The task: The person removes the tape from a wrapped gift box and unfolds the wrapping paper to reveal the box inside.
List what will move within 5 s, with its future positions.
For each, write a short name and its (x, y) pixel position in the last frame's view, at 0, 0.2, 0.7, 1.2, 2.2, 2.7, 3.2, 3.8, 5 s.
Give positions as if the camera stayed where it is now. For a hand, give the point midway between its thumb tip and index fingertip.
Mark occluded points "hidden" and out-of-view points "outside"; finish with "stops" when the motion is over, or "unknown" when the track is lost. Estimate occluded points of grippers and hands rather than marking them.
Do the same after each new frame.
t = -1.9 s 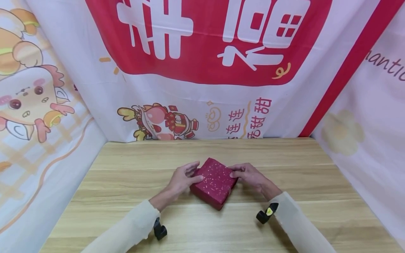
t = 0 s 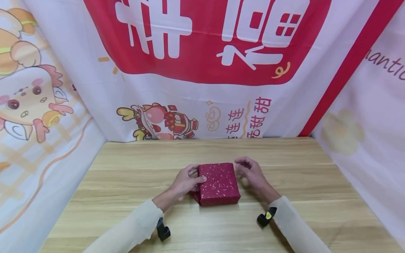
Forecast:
right hand: (232, 164) (230, 173) (231, 179) stops

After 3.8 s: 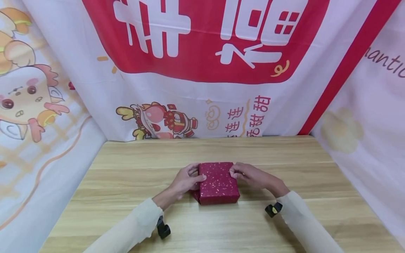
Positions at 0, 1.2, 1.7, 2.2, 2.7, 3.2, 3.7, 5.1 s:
right hand: (230, 176) (232, 176) (231, 177) (233, 177) (236, 176) (237, 174) (238, 171) (232, 174)

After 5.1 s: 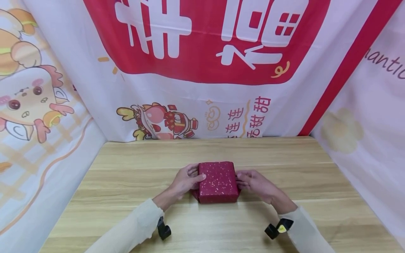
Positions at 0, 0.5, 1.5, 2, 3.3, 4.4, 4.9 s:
dark red speckled wrapping paper: (218, 181) (218, 181) (218, 182) (218, 183) (220, 184) (221, 186) (222, 188)
left hand: (199, 169) (199, 173) (194, 186) (196, 190) (195, 193) (191, 193) (189, 191)
right hand: (232, 174) (230, 182) (234, 191) (236, 189) (241, 192) (245, 195) (245, 194)

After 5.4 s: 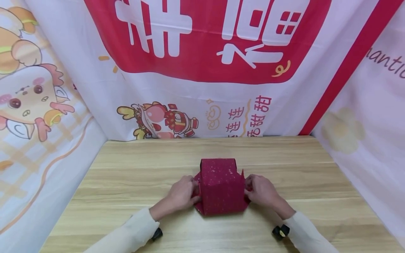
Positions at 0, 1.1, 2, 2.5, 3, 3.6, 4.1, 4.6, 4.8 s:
dark red speckled wrapping paper: (221, 187) (222, 206) stops
left hand: (196, 194) (189, 209) (193, 213) (195, 205) (196, 204) (198, 197) (202, 175) (202, 172) (202, 170)
right hand: (242, 189) (242, 203) (239, 203) (240, 202) (240, 200) (236, 191) (232, 175) (229, 172) (228, 171)

